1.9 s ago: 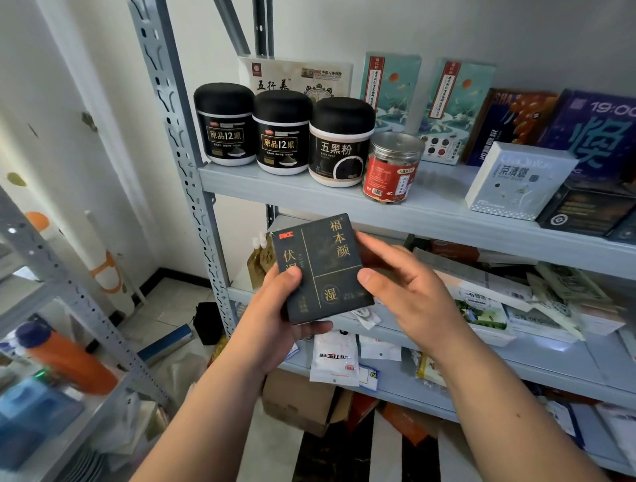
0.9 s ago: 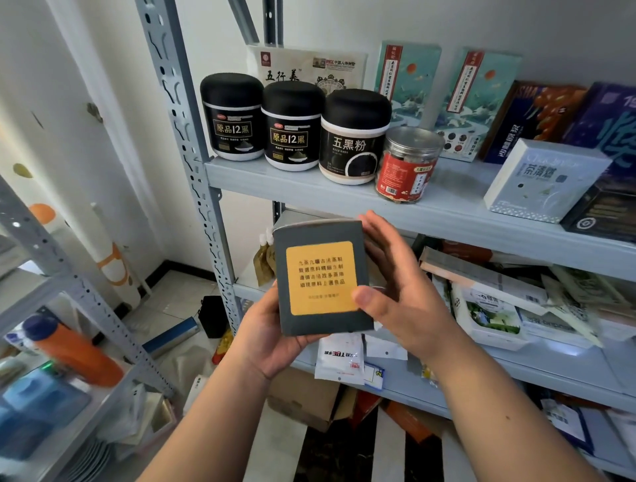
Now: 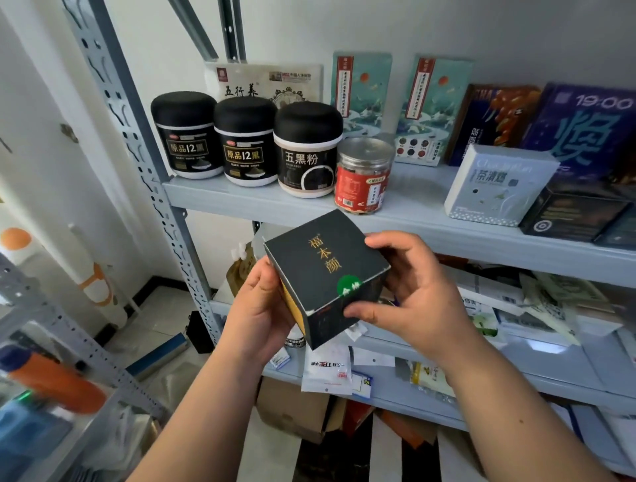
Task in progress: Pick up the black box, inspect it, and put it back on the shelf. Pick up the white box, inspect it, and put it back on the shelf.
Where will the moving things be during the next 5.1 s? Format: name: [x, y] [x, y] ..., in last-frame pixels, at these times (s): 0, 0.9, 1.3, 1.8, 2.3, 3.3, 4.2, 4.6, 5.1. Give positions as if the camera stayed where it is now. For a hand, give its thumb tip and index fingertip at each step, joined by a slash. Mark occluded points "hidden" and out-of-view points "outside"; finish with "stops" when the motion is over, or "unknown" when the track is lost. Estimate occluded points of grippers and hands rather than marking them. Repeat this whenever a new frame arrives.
black box with gold lettering: [326, 275] [450, 194] [443, 157] [425, 173] stops
small bluish-white square box: [499, 186] [499, 186] [499, 186] [499, 186] [514, 167] [557, 284] [626, 308] outside [630, 305]
left hand: [287, 253]/[296, 251] [460, 227]/[485, 121] [456, 153]/[471, 88] [435, 164]/[447, 119] [425, 166]/[444, 123] [519, 281]/[531, 266] outside/[579, 288] outside [614, 322]/[577, 262]
right hand: [347, 311]/[363, 243] [442, 223]/[498, 126] [497, 160]/[517, 102] [508, 177]/[505, 132] [522, 159]/[524, 123] [617, 302]/[594, 262] outside outside outside

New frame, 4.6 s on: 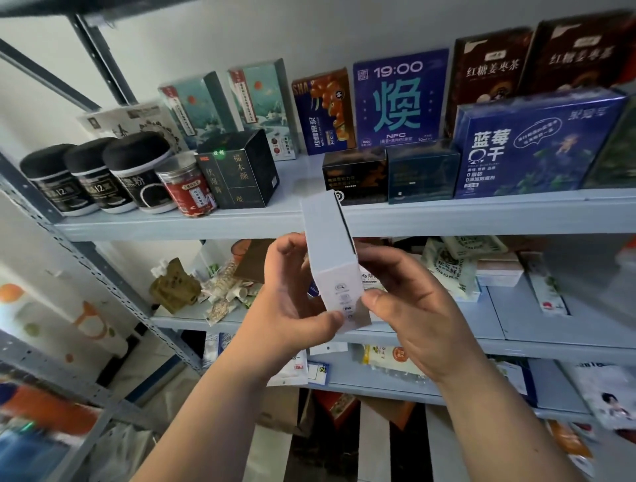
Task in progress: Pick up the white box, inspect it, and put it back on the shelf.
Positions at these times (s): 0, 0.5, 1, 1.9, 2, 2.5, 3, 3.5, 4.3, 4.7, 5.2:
small bluish-white square box: [335, 261] [333, 259] [318, 261] [318, 270] [318, 271] [303, 270] [311, 258] [271, 208] [284, 171] [292, 167] [302, 163]
left hand: [339, 312]/[319, 242] [303, 273]/[288, 228] [280, 267]/[289, 244] [318, 285]/[311, 249] [320, 289]/[316, 250] [288, 282]/[320, 247] [302, 274]/[306, 250] [264, 240]/[265, 211] [246, 226]/[219, 175] [199, 214]/[172, 163] [91, 187]/[60, 140]
right hand: [358, 297]/[349, 258] [356, 271]/[378, 221] [365, 263]/[364, 226] [332, 304]/[337, 240] [333, 304]/[335, 245] [337, 300]/[336, 250] [316, 294]/[338, 207] [276, 217]/[271, 152] [287, 176]/[287, 123] [210, 182]/[204, 107] [93, 155]/[90, 95]

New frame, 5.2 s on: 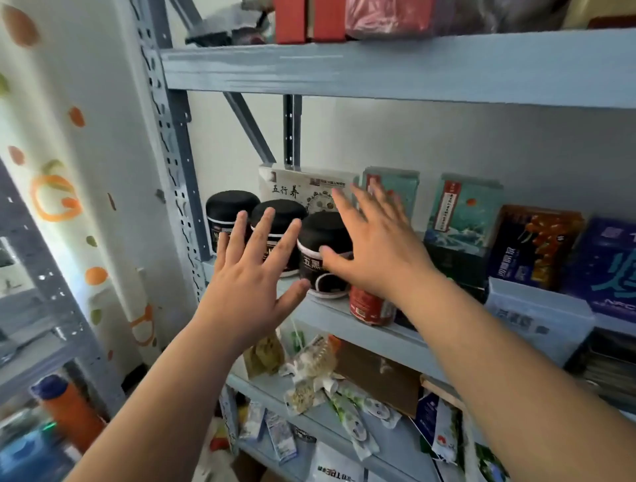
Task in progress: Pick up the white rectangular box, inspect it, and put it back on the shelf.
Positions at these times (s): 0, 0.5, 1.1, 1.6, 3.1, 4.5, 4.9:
large white rectangular box: [306, 193] [306, 193] [288, 176] [285, 164] [216, 348] [138, 364] [149, 365]
left hand: [308, 278]/[295, 218] [277, 254]/[277, 210] [286, 261]/[294, 218] [288, 261]/[287, 213] [97, 415]/[115, 353] [181, 459]/[175, 395] outside/[149, 404]
right hand: [319, 242]/[336, 182] [304, 194]/[312, 155] [300, 188]/[304, 159] [315, 183]/[312, 149] [287, 368]/[287, 356] [76, 467]/[126, 402] [195, 427]/[235, 381]

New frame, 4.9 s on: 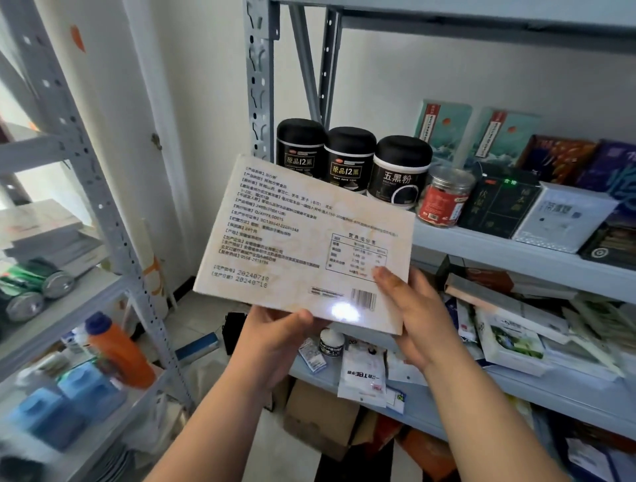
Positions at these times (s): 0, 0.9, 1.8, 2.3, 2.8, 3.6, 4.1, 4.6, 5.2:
large white rectangular box: [308, 245] [298, 273] [349, 280] [345, 277] [333, 274] [326, 289] [350, 277] [397, 229] [475, 78]
left hand: [319, 310]/[310, 275] [292, 323]/[295, 282] [324, 305]/[298, 258] [345, 318]/[328, 255] [301, 273]/[322, 268] [271, 309]/[287, 296] [289, 294]/[283, 272] [340, 266]/[315, 228] [409, 162]/[359, 122]
right hand: [374, 276]/[375, 256] [371, 295]/[377, 257] [362, 282]/[380, 258] [376, 274]/[366, 244] [362, 291]/[364, 268] [377, 320]/[405, 270] [411, 305]/[452, 233] [452, 246]/[455, 181] [477, 117]/[508, 55]

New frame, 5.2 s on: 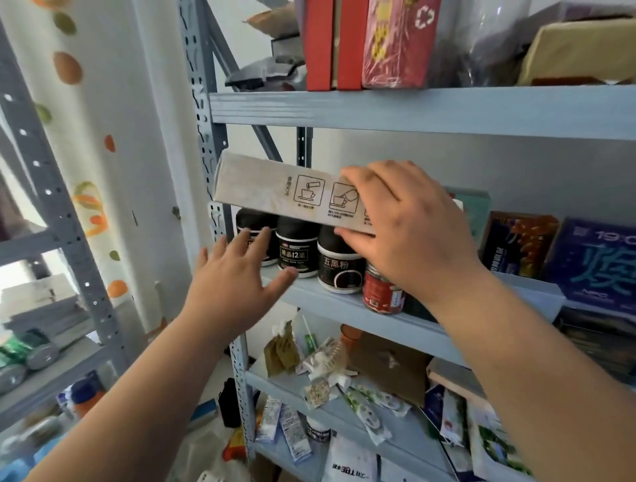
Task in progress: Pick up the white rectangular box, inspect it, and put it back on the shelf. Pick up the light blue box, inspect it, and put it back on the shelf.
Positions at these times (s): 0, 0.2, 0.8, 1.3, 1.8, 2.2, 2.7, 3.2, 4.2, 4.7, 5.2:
large white rectangular box: [323, 199] [313, 182] [300, 176] [324, 207] [328, 207] [324, 201] stops
light blue illustrated box: [398, 206] [398, 206] [398, 206] [398, 206] [398, 206] [398, 206] [398, 206] [396, 221] [479, 267] [483, 340] [502, 359]
left hand: [296, 264]/[267, 222] [311, 261]/[300, 213] [299, 236]/[303, 206] [295, 240]/[300, 205] [296, 243]/[302, 214] [312, 216]/[320, 189] [390, 203]/[396, 169] [399, 219]/[400, 186] [475, 264]/[444, 230] [463, 338]/[448, 320] [489, 359]/[472, 351]
right hand: [346, 227]/[358, 175] [328, 204]/[333, 159] [295, 177]/[300, 148] [321, 201]/[324, 191] [325, 198]/[333, 187] [334, 203]/[344, 167] [396, 213]/[417, 166] [419, 223]/[439, 174] [534, 309]/[512, 257] [542, 410]/[523, 382] [563, 452]/[572, 378]

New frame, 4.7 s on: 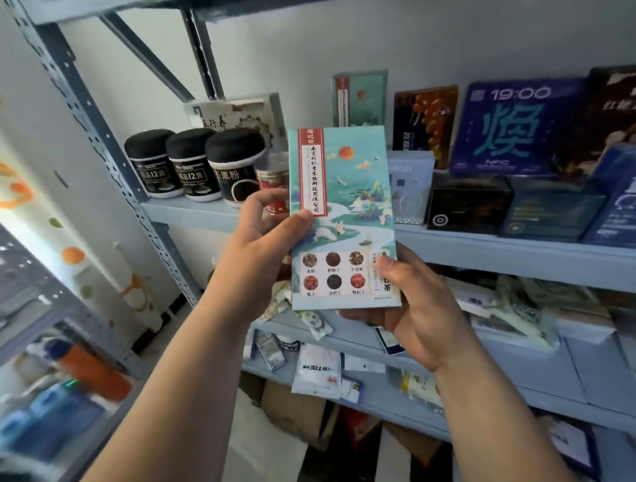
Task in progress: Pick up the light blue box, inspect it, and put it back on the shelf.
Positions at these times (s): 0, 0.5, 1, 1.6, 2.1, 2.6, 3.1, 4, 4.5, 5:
light blue illustrated box: [343, 218] [351, 229] [340, 215] [349, 243] [358, 257] [364, 248] [354, 244] [331, 239] [323, 245] [348, 238]
left hand: [305, 214]/[297, 201] [323, 228]/[315, 225] [326, 239]/[315, 212] [342, 266]/[325, 207] [333, 305]/[354, 226] [325, 238]/[326, 241] [316, 240]/[321, 249] [350, 275]/[312, 226] [347, 285]/[315, 238] [322, 260]/[326, 240]
right hand: [376, 265]/[360, 244] [369, 291]/[396, 228] [418, 287]/[400, 245] [416, 264]/[364, 267] [406, 285]/[374, 264] [404, 287]/[411, 290] [410, 271]/[408, 270] [386, 287]/[384, 251] [399, 272]/[387, 259] [381, 284]/[397, 238]

